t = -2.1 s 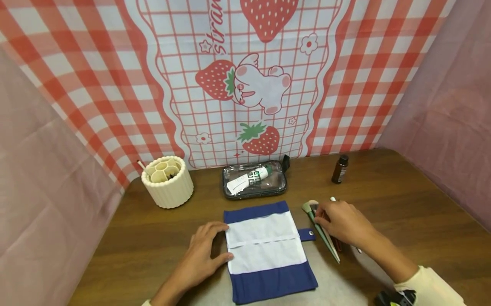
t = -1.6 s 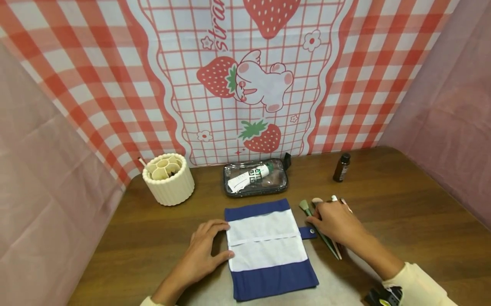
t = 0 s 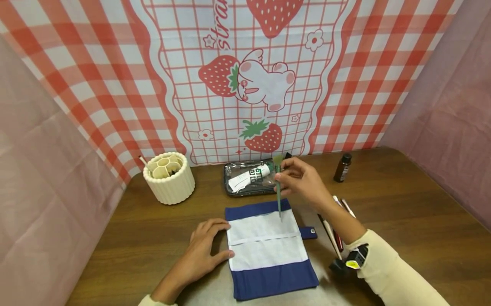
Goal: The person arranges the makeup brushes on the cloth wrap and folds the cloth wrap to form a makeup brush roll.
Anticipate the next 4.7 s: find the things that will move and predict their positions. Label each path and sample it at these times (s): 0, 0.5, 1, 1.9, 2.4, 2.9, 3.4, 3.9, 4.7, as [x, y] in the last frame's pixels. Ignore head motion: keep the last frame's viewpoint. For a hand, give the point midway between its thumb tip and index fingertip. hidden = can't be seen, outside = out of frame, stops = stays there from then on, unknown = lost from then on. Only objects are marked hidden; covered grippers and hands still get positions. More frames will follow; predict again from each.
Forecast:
green makeup brush: [278, 189] [254, 195] [242, 208] [238, 231] [241, 243] stops
cream-handled makeup brush: [328, 230] [328, 230] [328, 230] [328, 230] [328, 230] [328, 230] [328, 230] [328, 230] [318, 222]
right hand: [277, 172] [255, 179] [242, 192] [234, 208] [236, 225] [242, 218] [295, 194] [318, 206] [307, 203]

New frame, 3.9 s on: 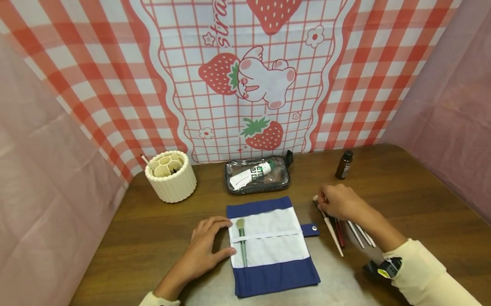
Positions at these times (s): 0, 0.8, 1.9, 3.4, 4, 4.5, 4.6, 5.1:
cream-handled makeup brush: [330, 227] [318, 218] [277, 186] [254, 219] [256, 237] [258, 240] stops
right hand: [319, 204] [308, 200] [279, 165] [252, 197] [252, 217] [258, 220] [260, 216] [315, 197]

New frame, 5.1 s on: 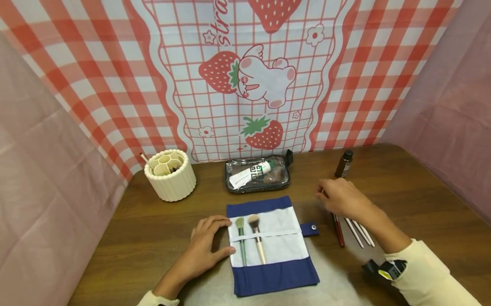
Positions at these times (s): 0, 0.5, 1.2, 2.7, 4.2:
red-handled makeup brush: [337, 224] [335, 224] [327, 217] [269, 202] [271, 243]
right hand: [315, 196] [327, 207] [318, 197] [268, 183] [266, 220]

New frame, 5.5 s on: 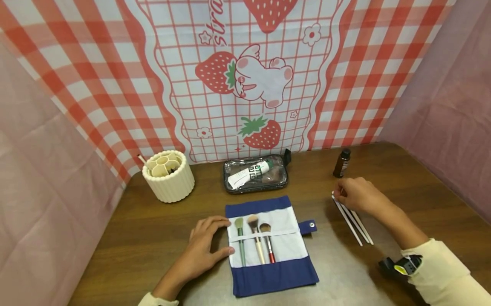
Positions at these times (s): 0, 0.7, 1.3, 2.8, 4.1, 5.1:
thin bluish-white makeup brush: [348, 222] [345, 220] [321, 199] [274, 208] [279, 240] [279, 241]
right hand: [335, 197] [329, 202] [312, 181] [272, 188] [274, 218] [336, 192]

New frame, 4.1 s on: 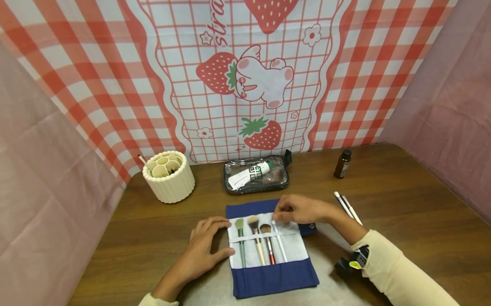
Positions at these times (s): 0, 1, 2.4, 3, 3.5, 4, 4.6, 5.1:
thin white makeup brush: [348, 211] [348, 211] [305, 188] [283, 196] [282, 213] [285, 233] [287, 240] [287, 240]
right hand: [274, 218] [337, 193] [300, 166] [282, 175] [277, 190] [278, 211] [286, 206] [342, 193]

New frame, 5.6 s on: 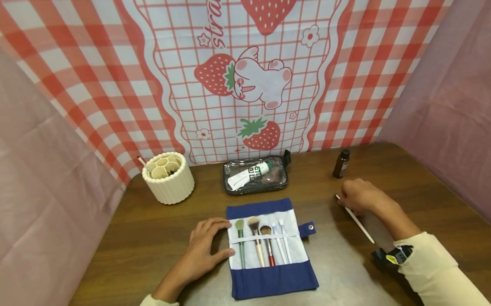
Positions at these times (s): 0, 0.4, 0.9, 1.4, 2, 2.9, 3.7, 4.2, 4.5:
thin ivory makeup brush: [354, 218] [336, 202] [307, 189] [290, 197] [290, 217] [293, 239] [288, 228] stops
left hand: [232, 238] [233, 238] [233, 238] [233, 238] [233, 237] [233, 238] [235, 219] [230, 235] [232, 260]
right hand: [341, 203] [325, 183] [303, 169] [290, 178] [286, 195] [289, 222] [261, 268] [280, 271] [298, 249]

